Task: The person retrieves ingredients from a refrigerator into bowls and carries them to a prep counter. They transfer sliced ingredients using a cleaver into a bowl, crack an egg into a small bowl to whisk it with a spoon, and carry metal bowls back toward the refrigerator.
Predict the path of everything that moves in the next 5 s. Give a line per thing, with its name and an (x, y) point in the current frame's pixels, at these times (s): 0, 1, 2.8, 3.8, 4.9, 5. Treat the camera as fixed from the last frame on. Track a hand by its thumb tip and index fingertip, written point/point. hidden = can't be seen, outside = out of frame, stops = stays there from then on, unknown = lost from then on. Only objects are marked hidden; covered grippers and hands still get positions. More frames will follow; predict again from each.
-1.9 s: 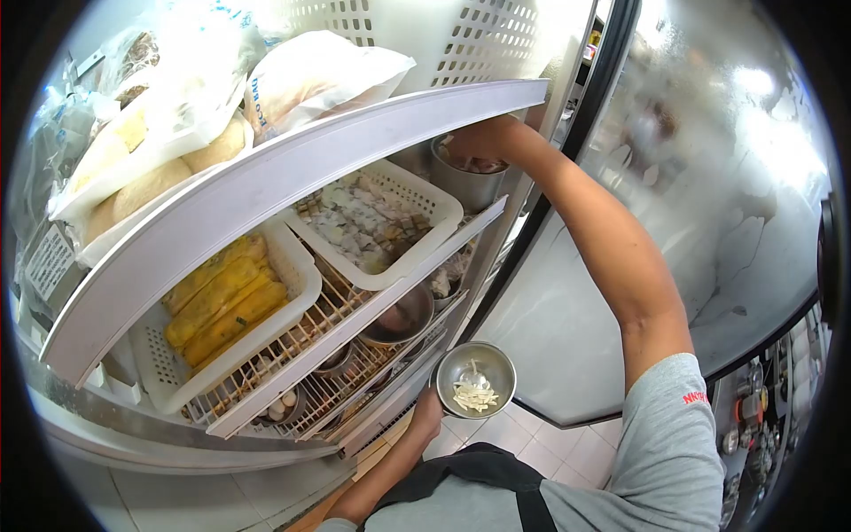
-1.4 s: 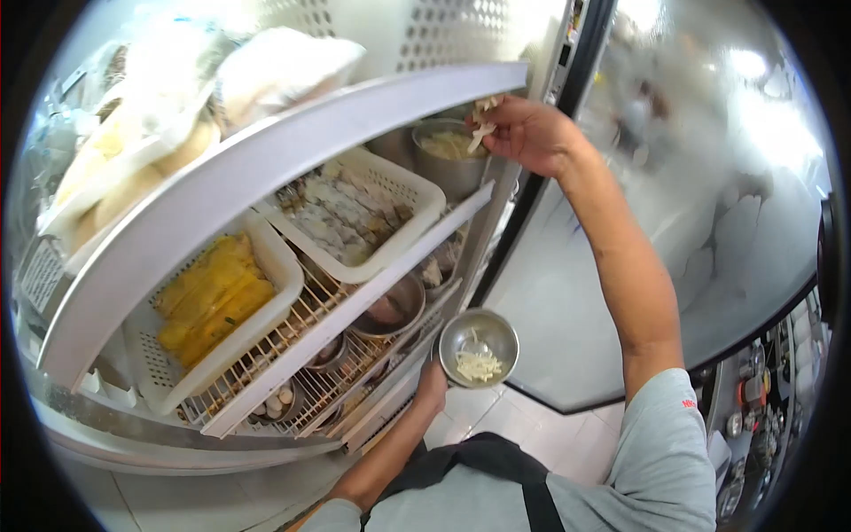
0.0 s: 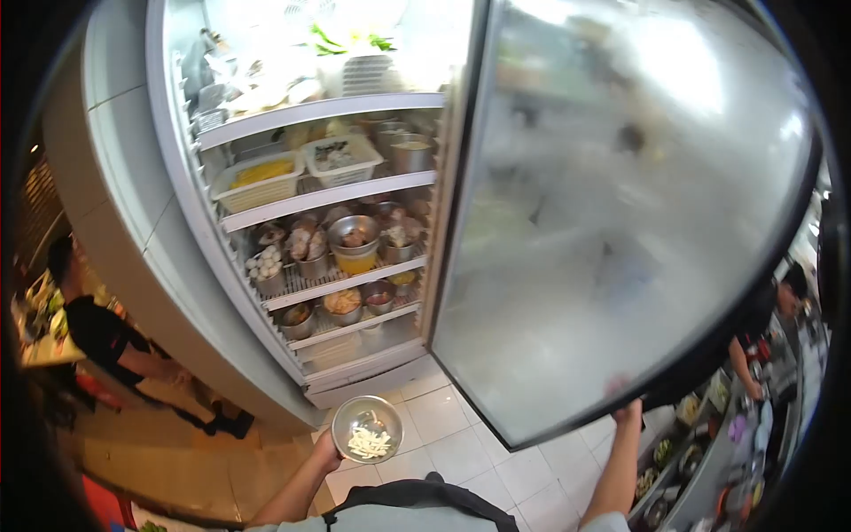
steel bowl of pale strips: (367, 430) (366, 497) (669, 255) (724, 258) (752, 289) (753, 292)
steel bowl of red and yellow strips: hidden hidden hidden (704, 255) (743, 271) (745, 274)
fogged glass refrigerator door: (618, 219) (377, 239) hidden hidden hidden hidden
left hand: (339, 423)/(352, 425) (350, 477)/(366, 478) (665, 244)/(666, 249) (702, 248)/(702, 255) (747, 256)/(746, 261) (748, 261)/(747, 266)
right hand: (625, 377)/(621, 379) (591, 423)/(606, 400) (684, 307)/(683, 311) (731, 261)/(732, 263) (756, 289)/(756, 290) (757, 293)/(757, 293)

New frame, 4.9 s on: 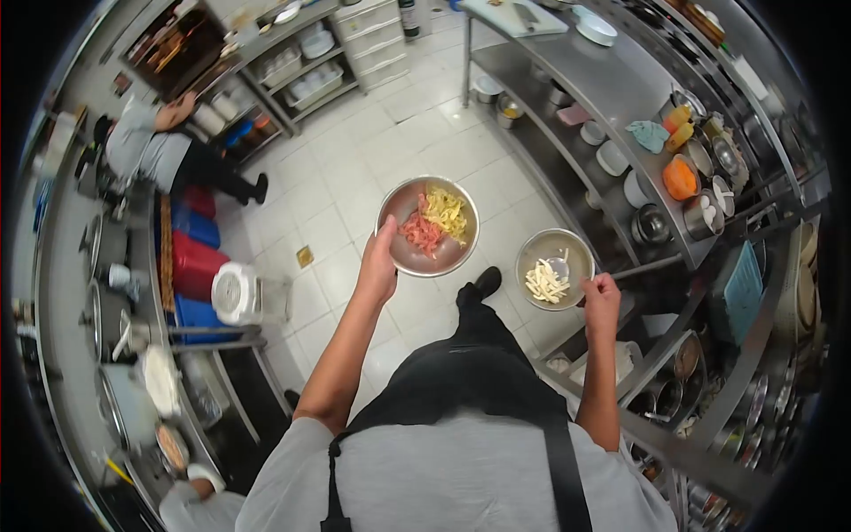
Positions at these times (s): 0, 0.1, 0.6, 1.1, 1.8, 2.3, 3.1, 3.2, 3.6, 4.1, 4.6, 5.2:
steel bowl of pale strips: (555, 269) (554, 242) (585, 145) (615, 126) (577, 70) (592, 72) stops
steel bowl of red and yellow strips: (428, 226) (435, 203) (473, 132) (586, 88) (632, 60) stops
steel cleaver: (527, 16) (527, 16) (527, 16) (527, 16) (527, 16) (527, 16) (508, 20) (500, 19) (502, 19) (562, 51) (541, 25) (535, 19)
left hand: (388, 220)/(404, 216) (406, 191)/(419, 192) (467, 115)/(474, 124) (579, 54)/(578, 65) (559, 42)/(555, 49) outside outside outside outside (599, 51)/(607, 55) (601, 8)/(605, 17) (576, 31)/(576, 42)
right hand: (585, 278)/(590, 291) (583, 247)/(589, 259) (611, 151)/(616, 160) (630, 132)/(632, 136) (598, 71)/(601, 75) (567, 21)/(573, 22) (507, 15)/(508, 19) (499, 12)/(500, 16) (504, 13)/(506, 17) (551, 38)/(550, 41) (534, 19)/(540, 19) (569, 51)/(566, 65)

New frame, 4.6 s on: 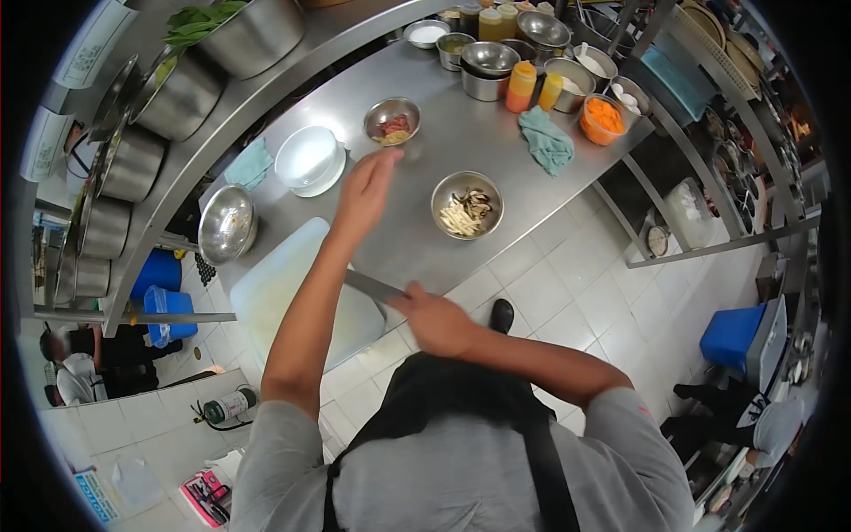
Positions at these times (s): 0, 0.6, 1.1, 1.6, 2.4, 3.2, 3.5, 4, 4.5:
steel cleaver: (376, 289) (324, 287) stops
white ceramic bowl: hidden hidden hidden hidden hidden (607, 222) (600, 215) (467, 120) (462, 111)
left hand: (386, 158)/(397, 155) (391, 221)/(401, 223) (473, 207)/(470, 205) (540, 233)/(542, 201) (533, 229)/(538, 200) (545, 216)/(543, 190) (433, 135)/(425, 115) (438, 90)/(433, 68) (491, 67)/(490, 61)
right hand: (413, 321)/(401, 303) (463, 252)/(467, 255) (502, 231)/(489, 239) (557, 249)/(560, 248) (559, 162)/(558, 159) (632, 229)/(619, 224) (625, 230)/(620, 234) (489, 144)/(488, 133) (553, 200)/(550, 189)

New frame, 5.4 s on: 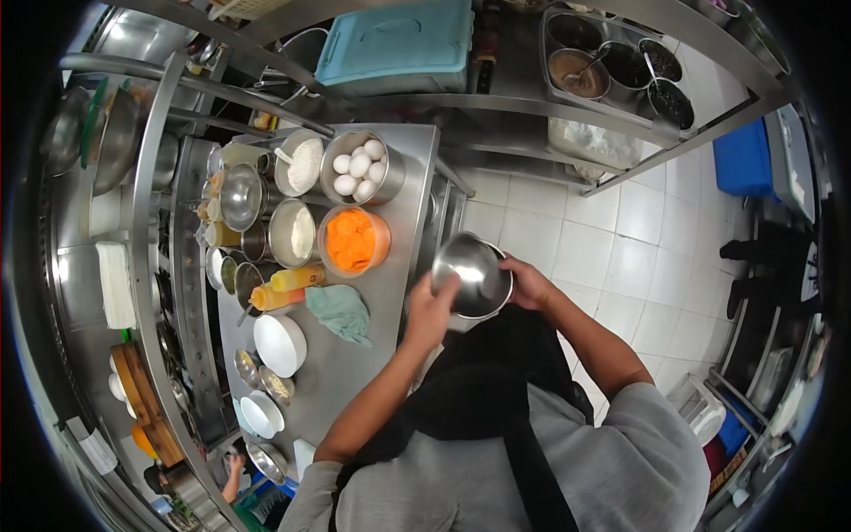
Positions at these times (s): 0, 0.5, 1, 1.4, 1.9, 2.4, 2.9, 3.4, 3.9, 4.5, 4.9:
small steel mixing bowl: (469, 275) (368, 324) (339, 417) (349, 420) (319, 403) (318, 429) stops
white egg: hidden hidden hidden (310, 198) (277, 400) (274, 434) (322, 445) (295, 468) (281, 462) (293, 467) (307, 508)
teal cleaning cloth: (339, 313) (339, 313) (339, 313) (339, 313) (339, 313) (339, 313) (339, 313) (339, 313) (339, 313) (333, 317) (364, 418)
left hand: (456, 280)/(458, 276) (379, 360)/(370, 349) (364, 435)/(355, 429) (356, 443)/(352, 449) (333, 426)/(324, 415) (329, 451)/(319, 438) (335, 449)/(324, 445) (331, 475)/(325, 480) (291, 468)/(274, 466) (295, 467)/(293, 464) (307, 506)/(306, 507)
right hand: (498, 258)/(483, 259) (428, 240)/(435, 233) (336, 187)/(330, 177) (323, 205)/(307, 192) (280, 410)/(266, 390) (285, 442)/(271, 434) (327, 446)/(315, 442) (300, 472)/(290, 463) (264, 458)/(278, 459) (326, 338)/(306, 324) (366, 426)/(355, 433)

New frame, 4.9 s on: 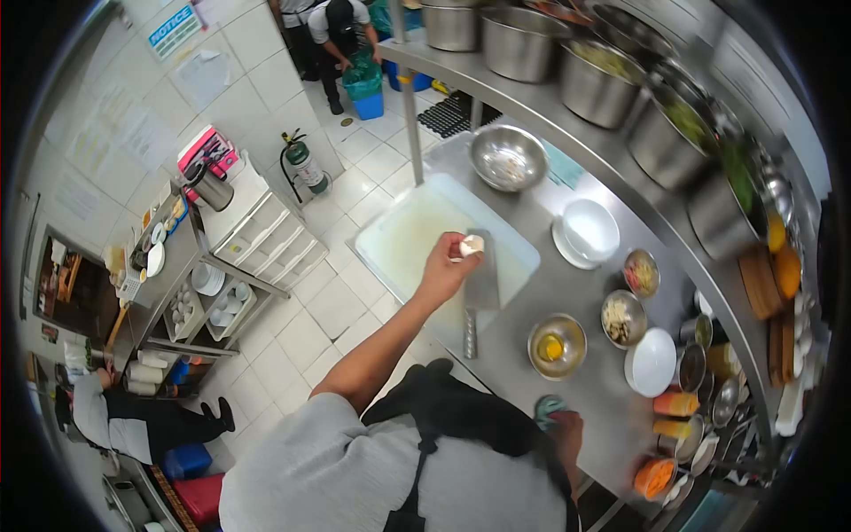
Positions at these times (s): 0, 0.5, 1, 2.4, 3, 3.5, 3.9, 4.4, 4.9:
small steel mixing bowl: (557, 346) (557, 346) (557, 346) (560, 341) (560, 373) (549, 410) (486, 430) (494, 421) (539, 407)
white egg: (471, 246) (304, 165) (378, 112) hidden hidden hidden hidden hidden hidden
teal cleaning cloth: (549, 410) (497, 368) (501, 375) (618, 447) stops
left hand: (478, 256)/(468, 241) (315, 163)/(301, 163) (381, 119)/(359, 109) (558, 355)/(541, 342) (547, 393)/(549, 378) (533, 434)/(535, 419) (474, 452)/(474, 443) (483, 446)/(481, 436) (527, 428)/(522, 412)
right hand: (555, 432)/(555, 417) (501, 390)/(496, 375) (507, 400)/(502, 386) (652, 493)/(658, 477) (699, 530)/(704, 523) (733, 445)/(734, 442) (715, 423)/(715, 423) (715, 418)/(718, 416) (735, 442)/(738, 439)

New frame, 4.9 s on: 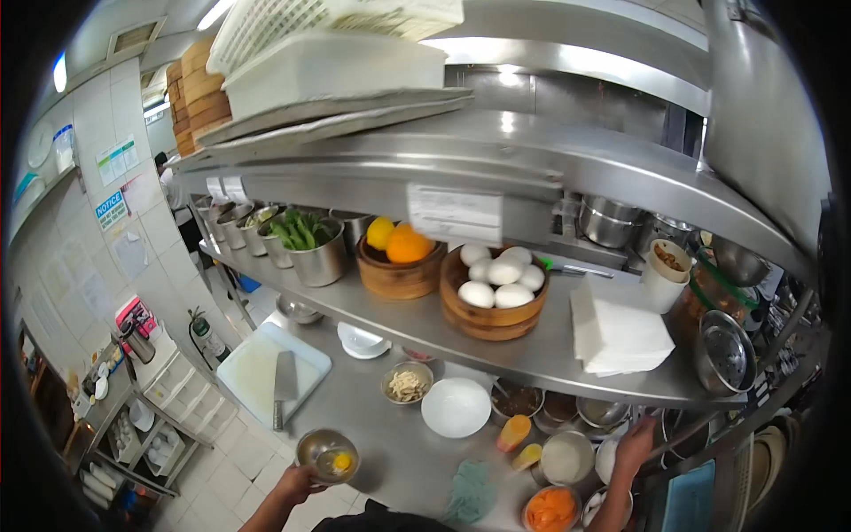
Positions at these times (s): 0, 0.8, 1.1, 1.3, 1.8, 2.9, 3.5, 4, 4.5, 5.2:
small steel mixing bowl: (327, 456) (369, 417) (359, 415) (358, 418) (361, 421) (368, 433) (361, 430) (345, 416) (354, 412) (352, 410)
metal spoon: hidden (387, 424) (377, 438) (373, 441) (385, 446) (401, 451) (389, 451) (371, 426) (365, 430) (360, 430)
left hand: (316, 470)/(317, 462) (348, 407)/(350, 407) (340, 408)/(345, 406) (338, 411)/(341, 408) (342, 417)/(344, 412) (347, 423)/(350, 422) (341, 415)/(348, 416) (327, 403)/(336, 405) (336, 402)/(343, 403) (336, 403)/(342, 406)
right hand: (632, 424)/(636, 418) (404, 435)/(404, 434) (397, 440)/(395, 440) (393, 444)/(392, 444) (401, 449)/(400, 450) (409, 455)/(405, 456) (402, 455)/(400, 455) (380, 435)/(381, 435) (374, 432)/(377, 433) (370, 434)/(372, 436)

